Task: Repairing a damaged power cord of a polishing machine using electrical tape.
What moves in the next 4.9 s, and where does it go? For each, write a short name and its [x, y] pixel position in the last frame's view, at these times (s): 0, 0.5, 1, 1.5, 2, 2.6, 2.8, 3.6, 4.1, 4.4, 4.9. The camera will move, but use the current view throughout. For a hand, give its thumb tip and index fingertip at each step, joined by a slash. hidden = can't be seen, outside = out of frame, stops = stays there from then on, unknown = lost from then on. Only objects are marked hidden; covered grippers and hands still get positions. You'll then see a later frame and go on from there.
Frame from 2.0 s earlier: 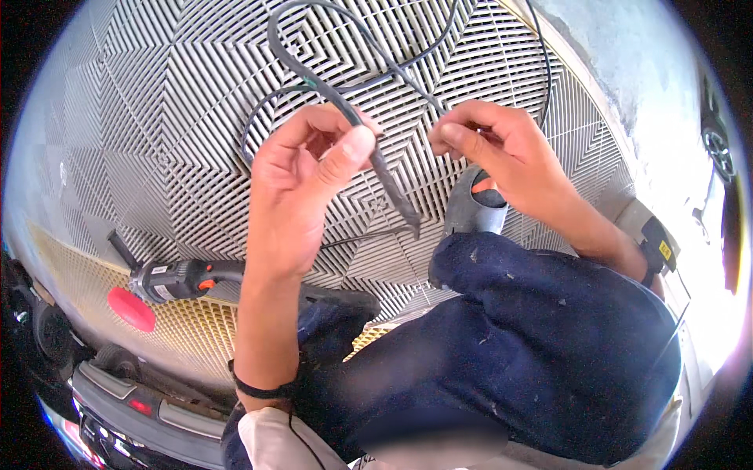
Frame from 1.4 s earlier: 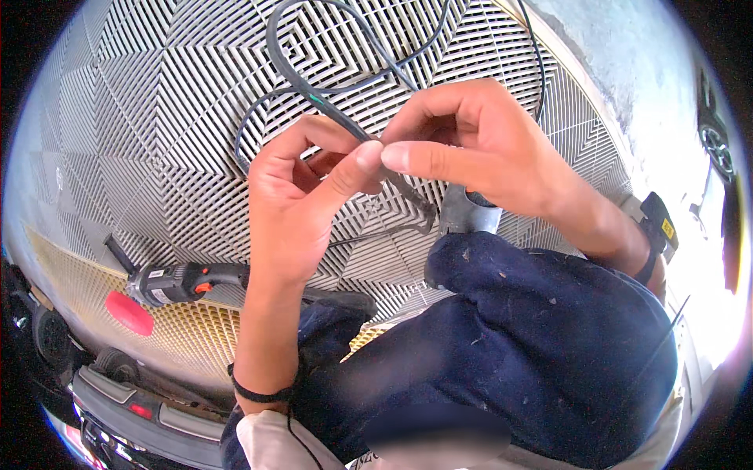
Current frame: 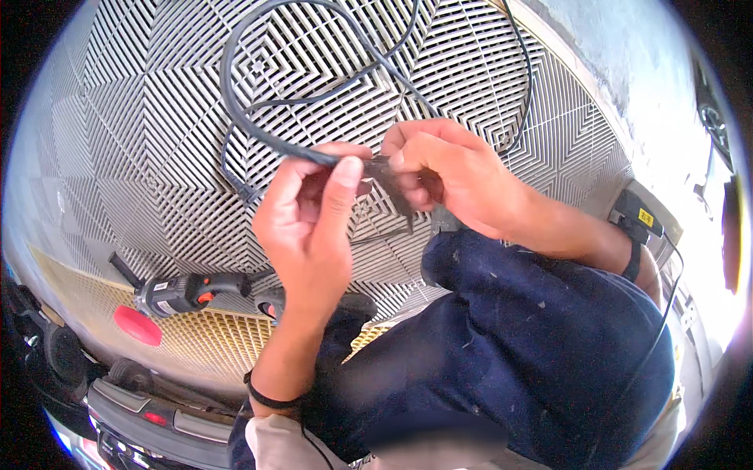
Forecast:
black power cord: [367, 166] [335, 151] [352, 153] [362, 174] [358, 167] [314, 157] [348, 183] [361, 159] [276, 158] [296, 170] [323, 153]
scrap of black electrical tape: hidden hidden hidden [390, 148] [456, 195] [319, 136] [371, 171] hidden hidden hidden hidden
left hand: [343, 163]/[353, 152] [342, 164]/[353, 148] [359, 161]/[371, 146] [363, 179]/[371, 149] [313, 146]/[338, 155] [258, 148]/[298, 130] [314, 161]/[343, 134] [357, 139]/[365, 160] [224, 124]/[255, 135] [236, 137]/[280, 138] [332, 180]/[301, 105]
right hand: [395, 152]/[396, 177] [367, 189]/[371, 166] [391, 145]/[410, 138] [398, 132]/[414, 137] [411, 186]/[411, 174] [425, 215]/[428, 193] [406, 200]/[395, 152] [400, 218]/[416, 204] [406, 266]/[412, 245] [404, 165]/[442, 158] [405, 123]/[422, 102]

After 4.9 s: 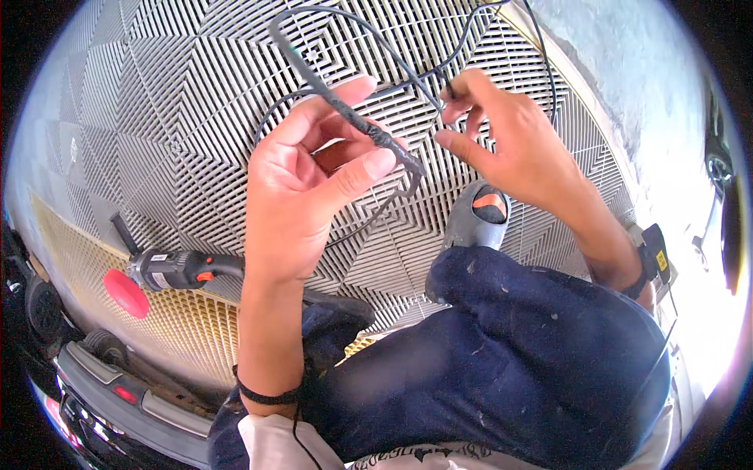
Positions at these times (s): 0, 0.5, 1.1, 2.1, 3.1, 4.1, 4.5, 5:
black power cord: [376, 135] [398, 125] [402, 123] [386, 119] [414, 141] [399, 113] [433, 142] [404, 127]
left hand: [384, 160]/[361, 89] [396, 151]/[371, 89] [385, 138]/[376, 95] [373, 137]/[354, 85] [407, 166]/[386, 121] [393, 123]/[400, 122] [411, 144]/[412, 147] [403, 171]/[390, 165]
right hand: [448, 127]/[464, 112] [440, 154]/[445, 118] [434, 167]/[425, 156] [445, 155]/[427, 145] [431, 177]/[425, 154] [423, 137]/[421, 131] [443, 167]/[441, 163] [409, 159]/[419, 132]

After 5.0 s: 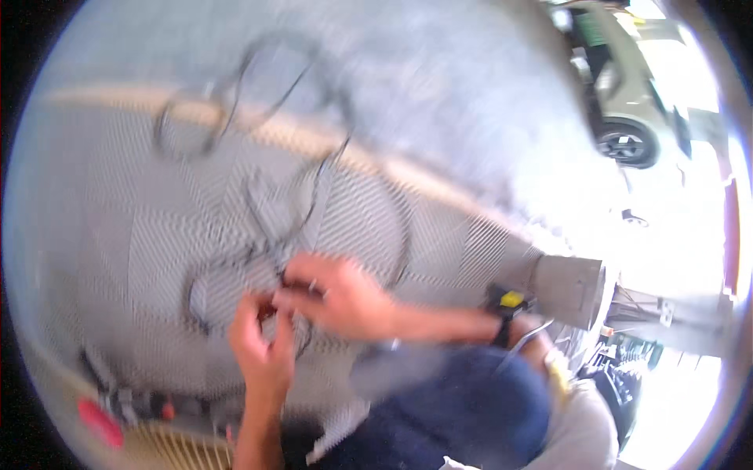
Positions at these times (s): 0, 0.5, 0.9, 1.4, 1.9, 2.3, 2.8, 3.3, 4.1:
black power cord: [282, 280] [311, 251] [308, 276] [307, 262] [299, 275] [295, 272] [309, 271] [318, 274] [312, 277]
left hand: [288, 308]/[279, 305] [287, 299]/[296, 296] [284, 304]/[313, 317] [289, 315]/[283, 297] [275, 316]/[248, 325] [271, 316]/[229, 310] [298, 325]/[251, 296] [291, 325]/[276, 307] [282, 328]/[282, 313]
right hand: [289, 300]/[293, 281] [299, 266]/[297, 263] [321, 251]/[301, 252] [324, 240]/[295, 230] [325, 254]/[305, 237] [324, 252]/[307, 232] [307, 294]/[314, 252] [318, 294]/[338, 254] [317, 299]/[318, 252]

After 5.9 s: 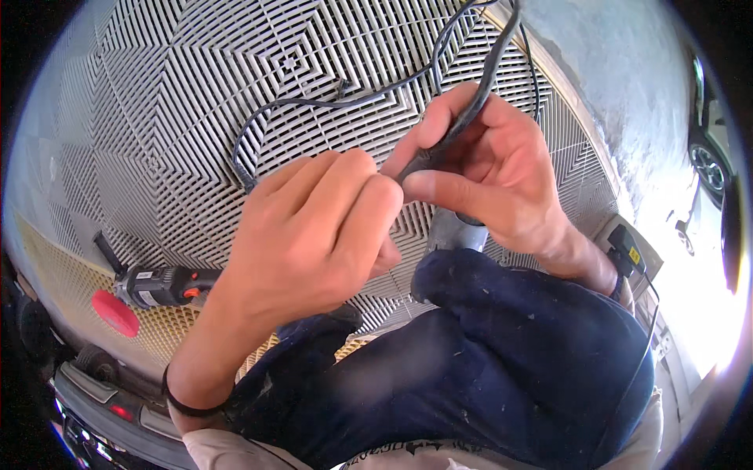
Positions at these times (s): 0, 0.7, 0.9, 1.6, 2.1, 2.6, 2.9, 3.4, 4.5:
black power cord: [428, 154] [430, 149] [423, 152] [418, 142] [450, 126] [376, 135] [376, 128] [429, 175] [412, 139]
left hand: [359, 206]/[371, 199] [373, 228]/[376, 190] [367, 224]/[369, 198] [362, 221]/[375, 210] [379, 198]/[385, 160] [391, 208]/[372, 203] [386, 193]/[366, 186] [421, 219]/[416, 202] [397, 207]/[403, 174]
right hand: [420, 190]/[426, 129] [426, 176]/[422, 123] [421, 181]/[415, 128] [416, 152]/[412, 124] [453, 143]/[431, 90] [436, 139]/[427, 98] [420, 185]/[408, 159] [452, 206]/[448, 201] [427, 178]/[408, 155]

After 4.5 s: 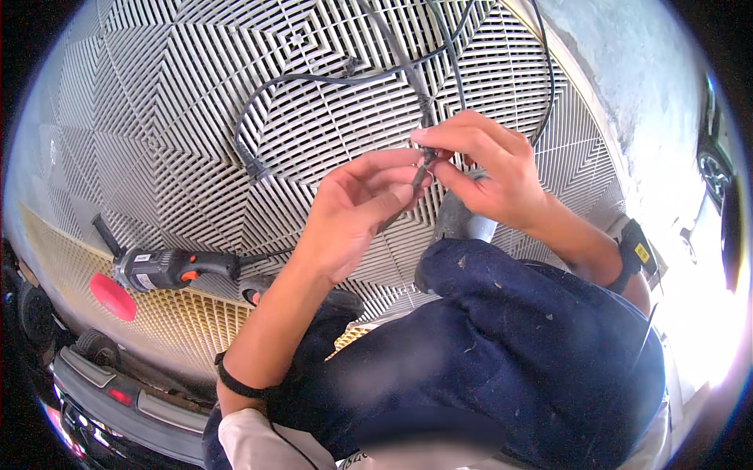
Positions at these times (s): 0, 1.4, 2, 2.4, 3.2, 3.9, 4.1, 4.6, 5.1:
black power cord: [427, 121] [394, 96] [404, 113] [403, 133] [405, 139] [402, 112] [404, 115] [401, 125] [372, 126]
strip of black electrical tape: hidden hidden hidden hidden hidden hidden hidden [399, 142] [378, 110]
left hand: [408, 192]/[416, 158] [394, 173]/[392, 154] [397, 171]/[396, 158] [409, 178]/[397, 161] [400, 162]/[393, 151] [407, 156]/[403, 147] [415, 168]/[406, 146] [394, 149]/[384, 150] [347, 90]/[334, 100]
right hand: [441, 163]/[423, 136] [429, 168]/[431, 152] [432, 172]/[433, 162] [425, 168]/[435, 156] [422, 165]/[430, 156] [440, 165]/[437, 151] [448, 169]/[441, 150] [431, 162]/[435, 157] [434, 158]/[439, 155]

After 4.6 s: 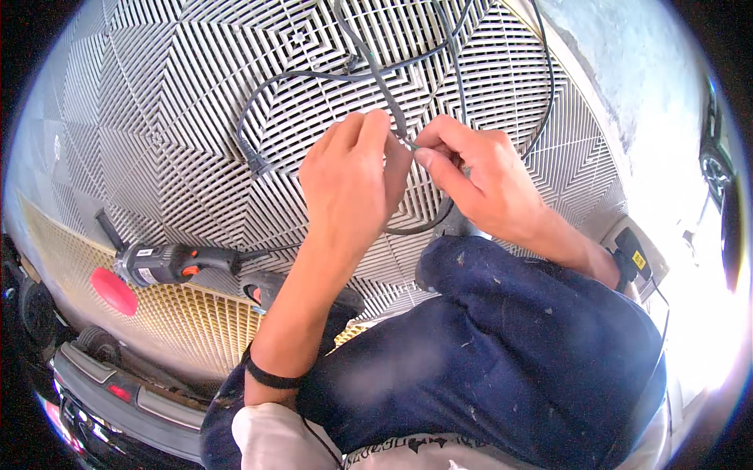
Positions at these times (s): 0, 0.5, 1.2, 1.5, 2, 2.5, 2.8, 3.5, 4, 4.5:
black power cord: [399, 120] [370, 121] [373, 145] [359, 145] [380, 117] [366, 127] [364, 122] [391, 127] [368, 108] [370, 117]
strip of black electrical tape: [398, 136] [377, 106] [390, 123] [399, 120] [416, 113] [396, 140] [416, 124] [397, 175] [391, 131] [417, 104]
left hand: [392, 144]/[382, 144] [346, 85]/[334, 96] [368, 112]/[358, 116] [386, 129]/[370, 124] [234, 92]/[240, 67] [366, 139]/[368, 126] [363, 140]/[364, 114] [391, 141]/[383, 116] [371, 119]/[367, 103] [375, 133]/[365, 103]
right hand: [429, 155]/[432, 151] [431, 152]/[437, 149] [428, 190]/[440, 146] [414, 153]/[405, 134] [432, 113]/[427, 104] [416, 151]/[412, 114] [427, 129]/[429, 102] [405, 167]/[387, 177] [410, 165]/[398, 146] [430, 100]/[412, 106]

